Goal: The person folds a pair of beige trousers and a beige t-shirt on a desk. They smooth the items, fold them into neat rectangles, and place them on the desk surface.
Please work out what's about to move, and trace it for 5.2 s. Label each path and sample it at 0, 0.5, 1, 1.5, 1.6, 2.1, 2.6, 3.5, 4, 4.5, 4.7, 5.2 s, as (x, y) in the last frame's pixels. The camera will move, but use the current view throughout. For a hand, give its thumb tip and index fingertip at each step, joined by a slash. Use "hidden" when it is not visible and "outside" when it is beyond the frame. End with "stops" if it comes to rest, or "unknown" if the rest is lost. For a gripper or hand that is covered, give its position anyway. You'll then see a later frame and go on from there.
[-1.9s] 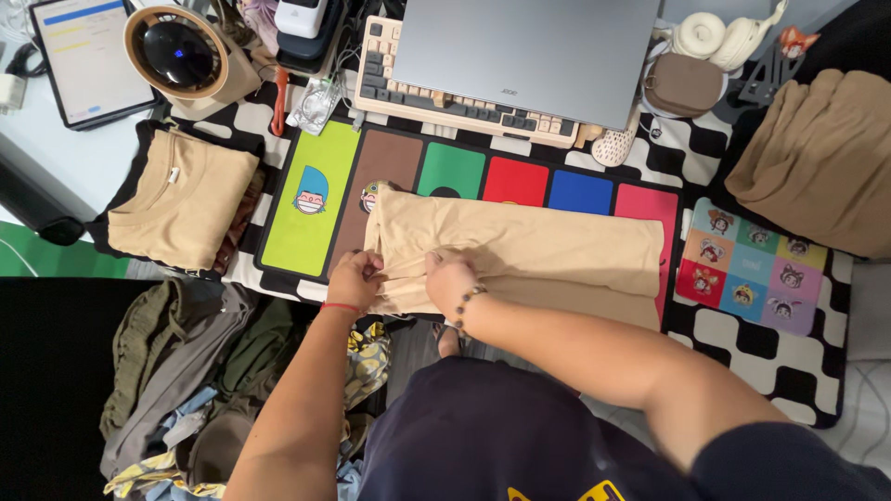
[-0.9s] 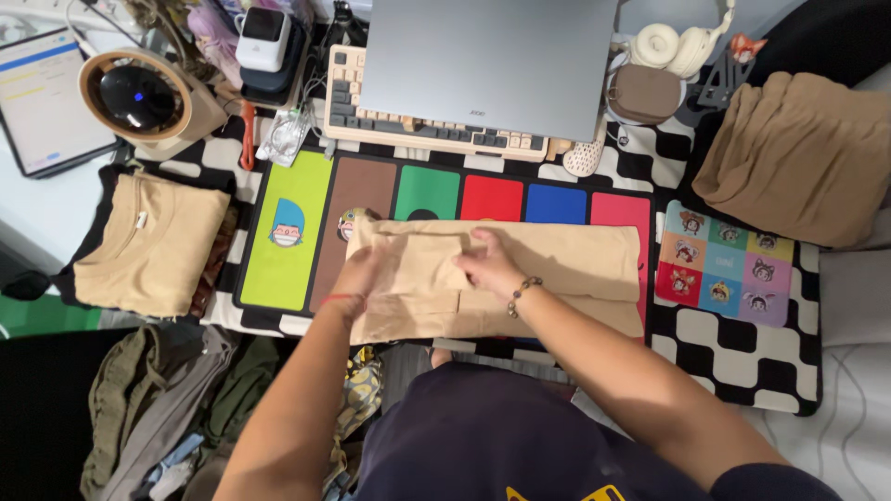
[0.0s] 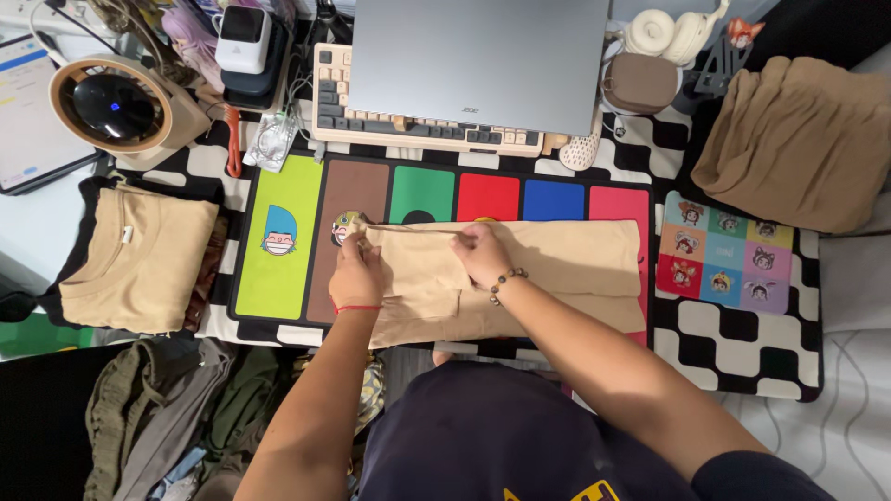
beige t-shirt with black label: (498, 278) (499, 284) (499, 285) (500, 289) (502, 289) (496, 288) (501, 290) (452, 293) (449, 288) (447, 282) (412, 286) (376, 290)
left hand: (376, 249)/(362, 237) (379, 264)/(382, 249) (379, 269)/(373, 256) (434, 288)/(418, 246) (435, 288)/(418, 246) (462, 293)/(460, 241) (482, 291)/(478, 252) (481, 282)/(472, 243) (508, 321)/(506, 262) (460, 249)/(469, 240) (392, 242)/(440, 249) (342, 278)/(349, 269)
right hand: (454, 242)/(465, 233) (460, 245)/(473, 234) (462, 273)/(472, 257) (531, 288)/(553, 251) (567, 284)/(600, 249) (620, 274)/(654, 281) (623, 278)/(641, 259) (544, 317)/(563, 284) (550, 325)/(574, 291) (527, 269)/(526, 258) (450, 283)/(442, 263) (396, 302)/(380, 262)

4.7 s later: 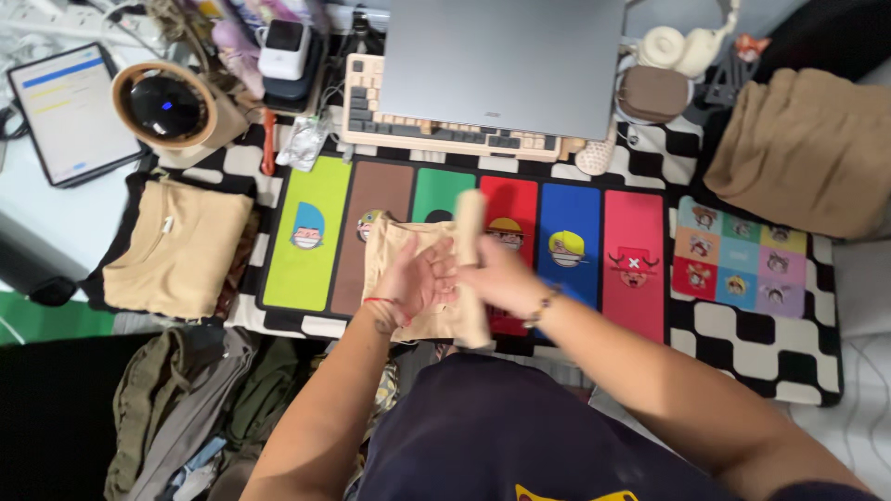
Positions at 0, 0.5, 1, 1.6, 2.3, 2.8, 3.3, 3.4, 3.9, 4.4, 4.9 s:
beige t-shirt with black label: (429, 276) (396, 283) (403, 287) (393, 287) (332, 335) (300, 315) (162, 261) (155, 253) (176, 250) (197, 254) (198, 253)
left hand: (412, 234)/(456, 243) (363, 272)/(370, 265) (425, 328)/(392, 270) (437, 383)/(441, 324) (288, 342)/(352, 307) (190, 359)/(250, 290) (138, 313)/(148, 296) (143, 305)/(159, 292) (167, 298)/(176, 314) (204, 310)/(218, 318) (209, 336)/(201, 340)
right hand: (464, 273)/(457, 256) (413, 290)/(400, 253) (425, 307)/(421, 245) (433, 264)/(456, 253) (396, 376)/(365, 338) (334, 257)/(329, 226) (194, 207)/(176, 185) (194, 205)/(184, 174) (214, 195)/(217, 192) (249, 207)/(253, 196) (185, 139)/(99, 46)

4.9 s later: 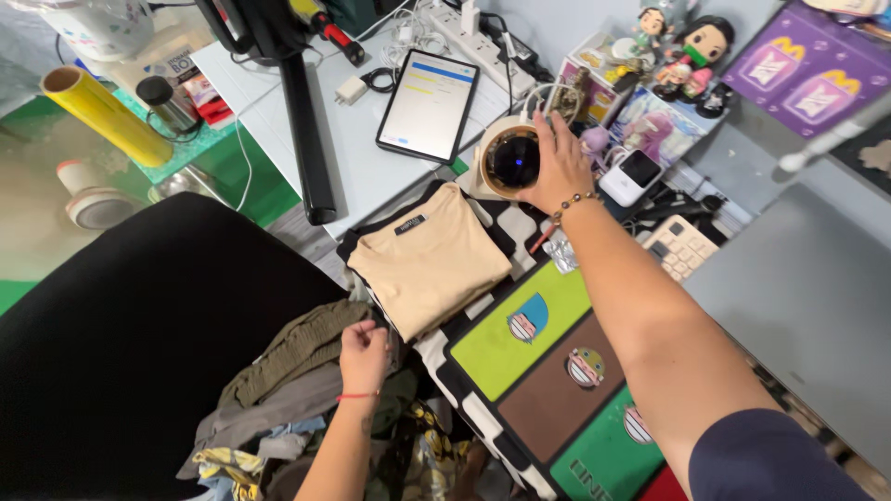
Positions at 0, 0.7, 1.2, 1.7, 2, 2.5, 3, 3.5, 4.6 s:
round beige desk fan: (511, 159) (516, 157) (515, 158) (515, 185) stops
left hand: (380, 328)/(371, 323) (380, 317)/(371, 313) (379, 318)/(371, 313) (377, 314)/(367, 305) (344, 376)/(337, 370) outside outside outside outside
right hand: (515, 196)/(539, 111) (526, 149)/(526, 118) (526, 150)/(525, 126) (536, 199)/(537, 176) (504, 338)/(502, 322) (499, 416)/(490, 384) (503, 420)/(492, 379) (507, 426)/(496, 384) (499, 421)/(487, 378)

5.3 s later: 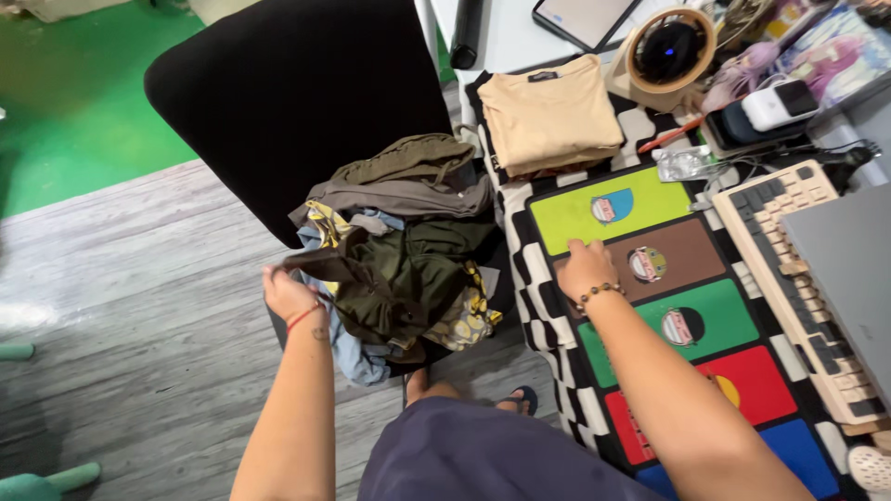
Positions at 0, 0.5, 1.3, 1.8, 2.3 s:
brown bra: (320, 264) (261, 229) (351, 230) (336, 228) hidden
dark olive green garment: (406, 276) (411, 297) (523, 256) (630, 143) (397, 176)
left hand: (269, 268)/(283, 258) (163, 233)/(171, 244) (395, 265)/(394, 242) (379, 279)/(368, 241) (352, 233)/(372, 176)
right hand: (564, 270)/(569, 244) (398, 297)/(432, 268) (564, 215)/(560, 170) (811, 15)/(770, 5) (465, 61)/(438, 76)

